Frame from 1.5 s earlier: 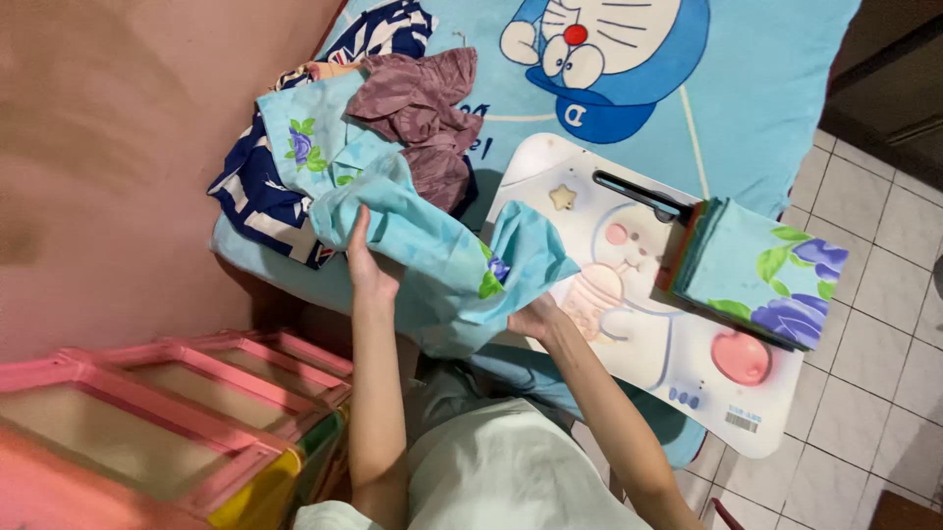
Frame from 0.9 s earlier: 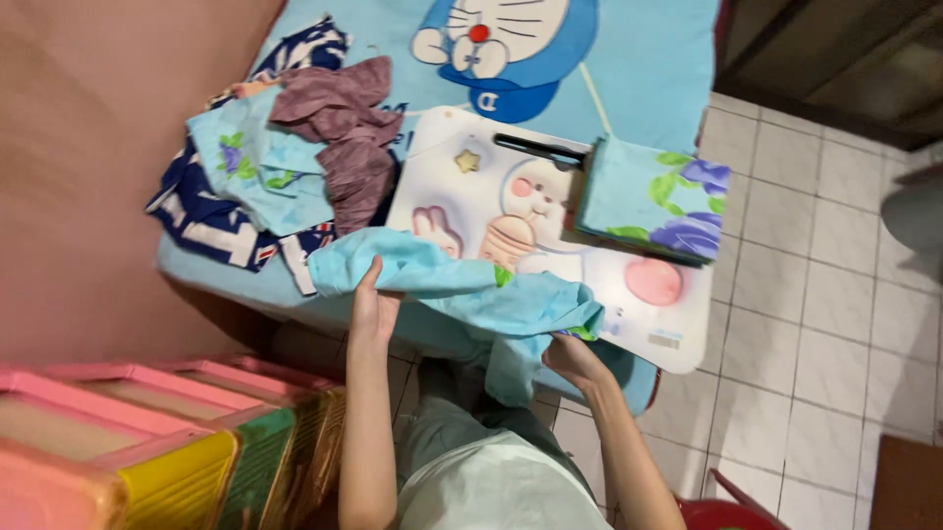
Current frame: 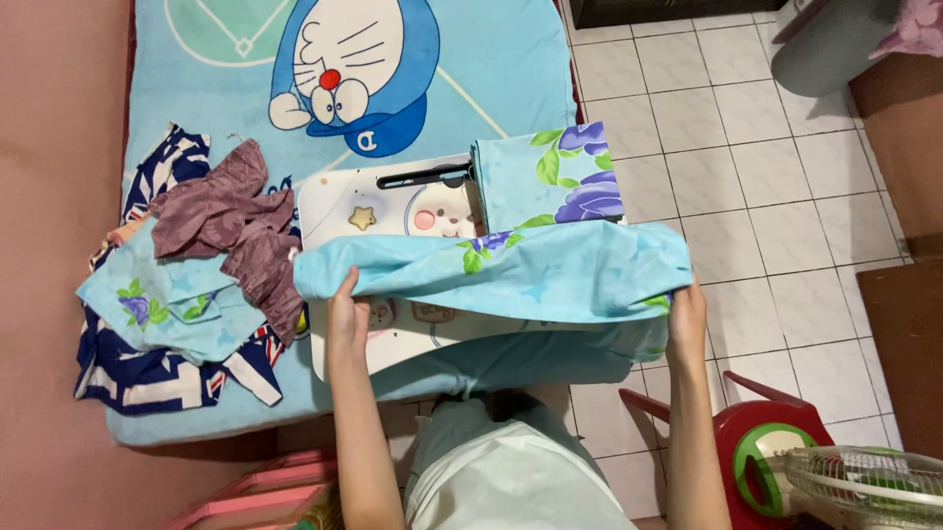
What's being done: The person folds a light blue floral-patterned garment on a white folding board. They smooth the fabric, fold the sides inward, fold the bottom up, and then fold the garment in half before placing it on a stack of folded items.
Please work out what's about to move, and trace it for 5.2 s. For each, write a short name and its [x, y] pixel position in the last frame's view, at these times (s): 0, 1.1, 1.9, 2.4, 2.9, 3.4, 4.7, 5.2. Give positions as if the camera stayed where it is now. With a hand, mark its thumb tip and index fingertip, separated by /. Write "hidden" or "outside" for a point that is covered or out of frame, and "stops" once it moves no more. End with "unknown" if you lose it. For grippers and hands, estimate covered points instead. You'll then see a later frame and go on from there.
light blue floral drawstring cloth: [498, 272] [461, 221] [436, 229] [439, 231] [461, 232] [473, 235] [450, 228] [458, 234]
left hand: [356, 268]/[351, 263] [303, 296]/[315, 301] [240, 314]/[254, 309] [266, 341]/[268, 346] [282, 321]/[259, 316] [426, 215]/[421, 199] [527, 167]/[543, 149] [524, 173]/[539, 149]
right hand: [677, 281]/[678, 259] [536, 252]/[560, 232] [440, 321]/[427, 319] [436, 321]/[422, 322] [444, 330]/[431, 317] [552, 307]/[577, 282] [574, 281]/[554, 271] [620, 303]/[609, 289]

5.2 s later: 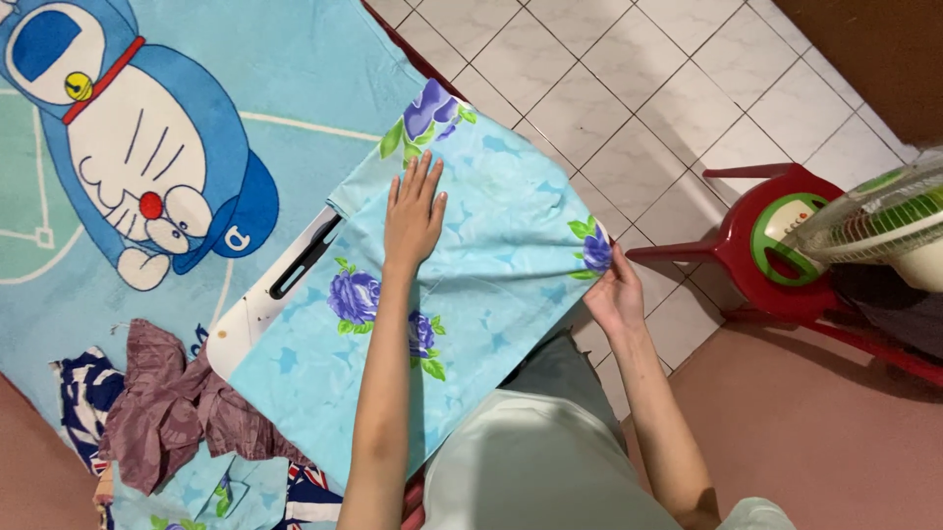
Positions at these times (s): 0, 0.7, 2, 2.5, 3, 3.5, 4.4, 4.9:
light blue floral drawstring cloth: [427, 294] [427, 276] [463, 259] [455, 265] [475, 262] [481, 255] [458, 277] [452, 276]
left hand: [445, 195]/[443, 161] [565, 301]/[554, 245] [555, 292]/[544, 248] [626, 259]/[579, 225] [625, 178]/[622, 181] [616, 202]/[616, 205] [529, 251]/[490, 244] [536, 242]/[528, 235]
right hand: [617, 247]/[599, 240] [593, 233]/[575, 233] [671, 110]/[652, 103] [661, 145]/[652, 130] [664, 155]/[645, 133] [688, 110]/[640, 112] [566, 244]/[529, 225] [585, 201]/[579, 183]

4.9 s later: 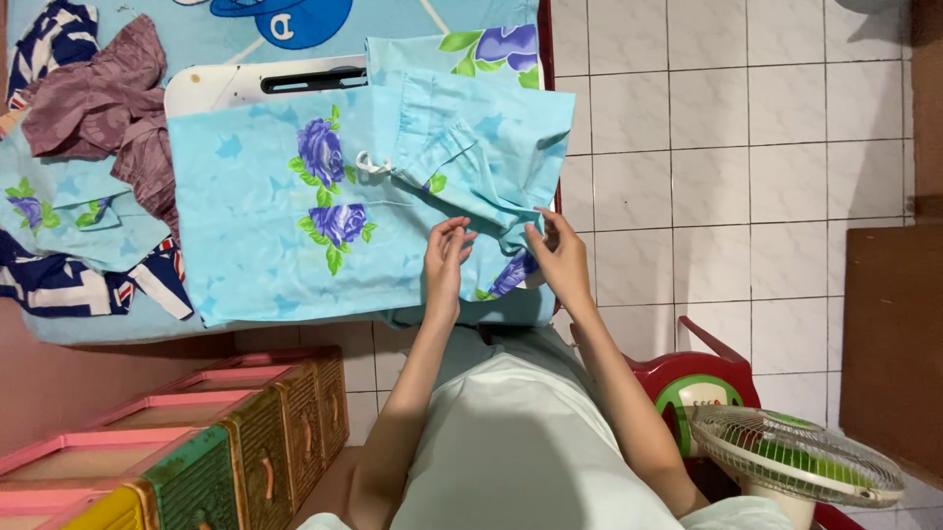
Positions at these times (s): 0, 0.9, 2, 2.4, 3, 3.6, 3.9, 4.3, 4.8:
light blue floral drawstring cloth: [371, 199] [370, 192] [372, 190] [374, 190] [374, 198] [370, 193] [380, 194] [394, 201] [391, 195]
left hand: [459, 228]/[461, 220] [518, 294]/[484, 277] [441, 225]/[414, 208] [508, 190]/[492, 165] [438, 224]/[431, 208] [474, 107]/[483, 82] [539, 100]/[553, 97] [545, 124]/[547, 128] [546, 95]/[550, 90]
right hand: [525, 229]/[534, 212] [544, 235]/[541, 231] [487, 293]/[485, 289] [523, 216]/[515, 212] [555, 200]/[560, 206] [553, 198]/[557, 205] [557, 202]/[559, 207] [550, 214]/[557, 215] [553, 209]/[557, 213]

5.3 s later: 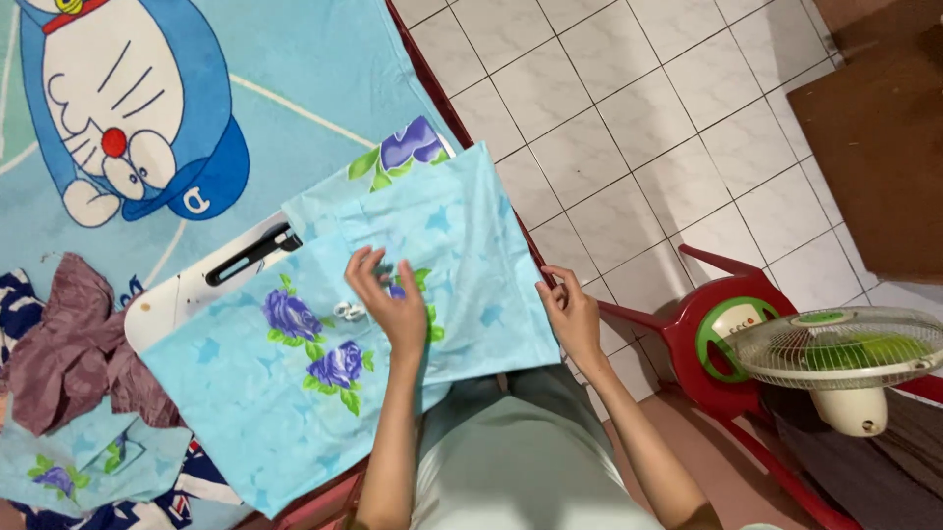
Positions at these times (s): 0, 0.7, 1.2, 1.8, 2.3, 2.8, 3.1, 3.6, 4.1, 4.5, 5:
light blue floral drawstring cloth: [361, 321] [356, 329] [362, 324] [357, 330] [369, 334] [359, 349] [333, 371] [242, 450] [283, 398] [274, 401] [299, 391]
left hand: [406, 260]/[387, 250] [390, 335]/[369, 328] [385, 335]/[385, 334] [402, 350]/[384, 335] [412, 351]/[406, 336] [405, 370]/[398, 361] [366, 402]/[365, 388] outside [258, 507]/[270, 485] [240, 518]/[250, 499] outside/[241, 514]
right hand: [539, 288]/[544, 273] [526, 358]/[550, 322] [566, 353]/[566, 337] [450, 299]/[416, 290] [377, 265]/[367, 270] [386, 231]/[375, 219] [289, 247]/[274, 246] [52, 447]/[35, 438] [137, 380]/[127, 364] [150, 372]/[141, 360] [189, 353]/[195, 329]

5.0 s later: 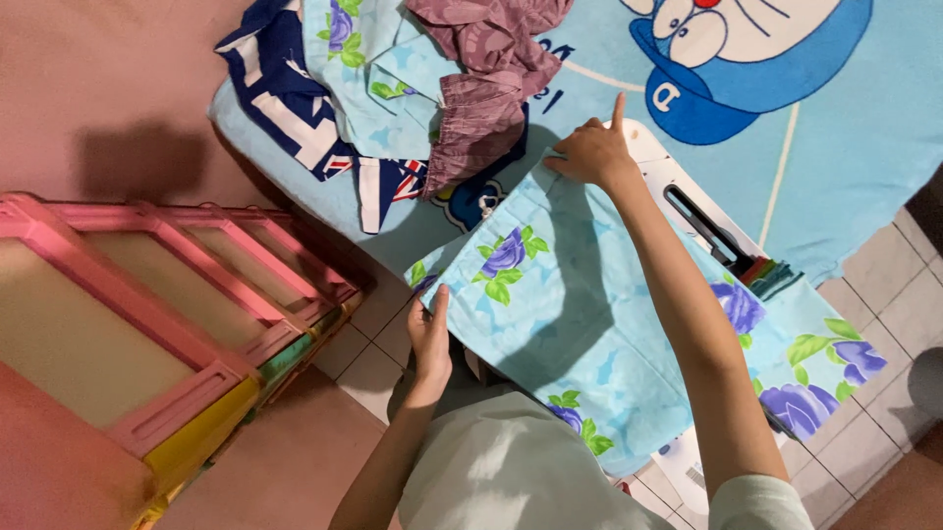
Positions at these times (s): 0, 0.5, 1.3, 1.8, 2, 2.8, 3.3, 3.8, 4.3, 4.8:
light blue floral drawstring cloth: [582, 306] [582, 313] [536, 377] [499, 475] [499, 493] [603, 403] [598, 301] [592, 297] [590, 292] [592, 283]
left hand: [443, 294]/[446, 287] [433, 294]/[444, 302] [440, 313]/[446, 334] [415, 421]/[409, 444] [408, 434]/[409, 448] [532, 288]/[539, 281] [581, 174]/[578, 166] [571, 152]/[559, 149] [563, 148]/[562, 156] [592, 122]/[586, 132]
right hand: [548, 162]/[565, 156] [583, 175]/[589, 180] [612, 380]/[596, 386] [610, 496]/[589, 498] [607, 529]/[590, 522] [742, 448]/[720, 472] [723, 304]/[725, 301] [732, 283]/[747, 274] [730, 284]/[726, 273] [742, 278]/[740, 266]

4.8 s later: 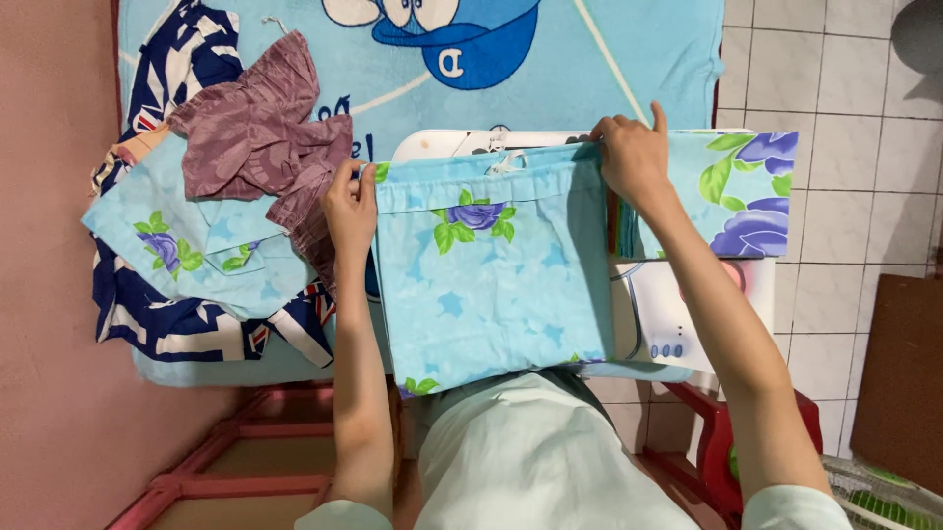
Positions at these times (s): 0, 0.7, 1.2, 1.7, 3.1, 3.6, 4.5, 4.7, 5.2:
light blue floral drawstring cloth: [494, 268] [496, 280] [497, 273] [499, 279] [501, 292] [486, 278] [495, 299] [485, 278] [477, 278]
left hand: [367, 164]/[372, 173] [435, 197]/[428, 189] [504, 200]/[507, 198] [500, 206]/[500, 193] [361, 232]/[367, 230] [375, 196]/[378, 203] [342, 249]/[348, 248] [350, 181]/[354, 180] [369, 181]/[365, 179]
right hand: [607, 148]/[597, 141] [543, 194]/[544, 173] [554, 226]/[555, 217] [559, 253]/[553, 249] [638, 187]/[634, 187] [581, 180]/[591, 172] [639, 207]/[634, 211] [620, 157]/[616, 164] [580, 173]/[579, 173]

